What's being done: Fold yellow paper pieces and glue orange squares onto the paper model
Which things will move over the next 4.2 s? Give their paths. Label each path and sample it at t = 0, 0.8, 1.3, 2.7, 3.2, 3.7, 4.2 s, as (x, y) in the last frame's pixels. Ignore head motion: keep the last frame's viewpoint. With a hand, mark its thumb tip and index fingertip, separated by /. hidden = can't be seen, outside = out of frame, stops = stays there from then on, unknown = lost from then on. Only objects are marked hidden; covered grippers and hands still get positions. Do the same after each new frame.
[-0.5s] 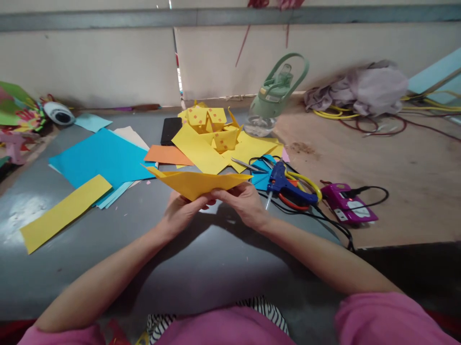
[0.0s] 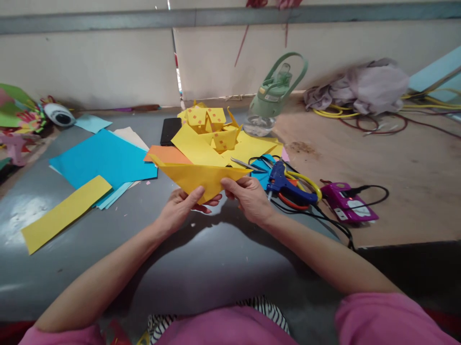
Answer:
folded yellow paper triangle: (202, 179) (199, 176) (202, 176) (205, 168) (205, 173) (200, 169) (198, 162)
left hand: (206, 184)/(216, 189) (203, 179)/(214, 190) (205, 181)/(215, 187) (212, 186)/(213, 185) (212, 185)/(212, 191) (208, 182)/(208, 188) (178, 161)/(202, 170)
right hand: (220, 177)/(229, 195) (244, 154)/(237, 176) (217, 178)/(222, 189) (217, 176)/(223, 185) (210, 186)/(216, 190) (245, 147)/(246, 153) (227, 168)/(231, 165)

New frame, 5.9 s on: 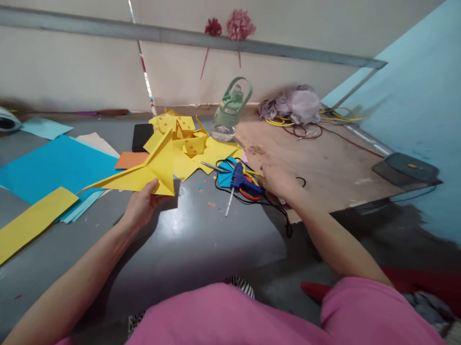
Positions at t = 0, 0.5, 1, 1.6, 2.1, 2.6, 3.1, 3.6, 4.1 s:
folded yellow paper triangle: (150, 172) (156, 174) (152, 171) (123, 152) (115, 151) (116, 151) (121, 149) (120, 153) (116, 153)
scissors with red and yellow handles: (250, 176) (249, 172) (226, 180) (174, 197) (163, 200) (160, 199) (167, 197) hidden hidden
left hand: (161, 177)/(160, 169) (163, 181)/(162, 175) (164, 179)/(163, 177) (142, 163)/(133, 152) (135, 159)/(129, 151) (136, 162)/(132, 164) (136, 166)/(135, 164) (137, 168)/(138, 170) (135, 169)/(135, 172)

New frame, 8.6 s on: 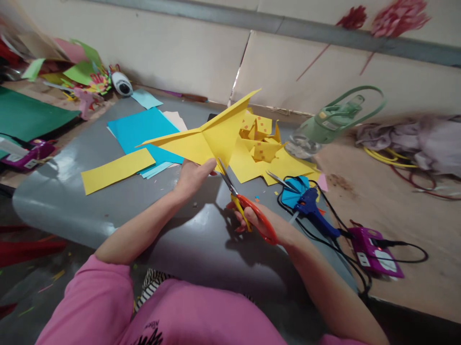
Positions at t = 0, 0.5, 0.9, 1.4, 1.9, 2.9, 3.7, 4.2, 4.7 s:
folded yellow paper triangle: (205, 142) (207, 143) (207, 144) (207, 144) (206, 144) (213, 150) (218, 153) (223, 156) (226, 159)
left hand: (217, 160)/(216, 160) (216, 161)/(215, 161) (216, 162)/(216, 160) (216, 162)/(216, 159) (216, 162)/(216, 159) (220, 167)/(220, 170) (223, 171)/(221, 171) (229, 175)/(226, 180) (232, 178)/(228, 180)

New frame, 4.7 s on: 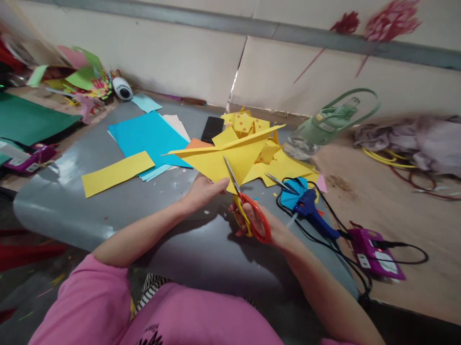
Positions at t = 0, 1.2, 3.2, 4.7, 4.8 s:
folded yellow paper triangle: (223, 161) (227, 167) (219, 163) (219, 206) (219, 206)
scissors with red and yellow handles: (241, 197) (243, 197) hidden (328, 190) (328, 190)
left hand: (229, 180)/(226, 182) (232, 183)/(229, 184) (228, 177)/(223, 171) (216, 191)/(217, 193) (215, 191)/(216, 192)

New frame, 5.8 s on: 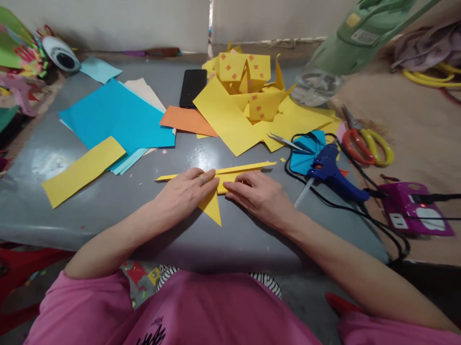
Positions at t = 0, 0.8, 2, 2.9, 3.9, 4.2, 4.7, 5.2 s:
folded yellow paper triangle: (216, 186) (217, 188) (217, 188) (221, 170) (222, 177) (222, 179) (223, 179) (225, 182)
left hand: (208, 187)/(215, 183) (204, 189)/(214, 184) (201, 185)/(219, 183) (204, 187)/(209, 184) (209, 179)/(211, 176) (214, 180)/(216, 182) (212, 183)/(220, 182) (217, 188)/(221, 185)
right hand: (227, 192)/(224, 186) (223, 202)/(224, 194) (218, 239)/(215, 216) (222, 214)/(210, 194) (232, 183)/(228, 176) (231, 187)/(224, 181) (226, 197)/(225, 183) (226, 202)/(230, 192)

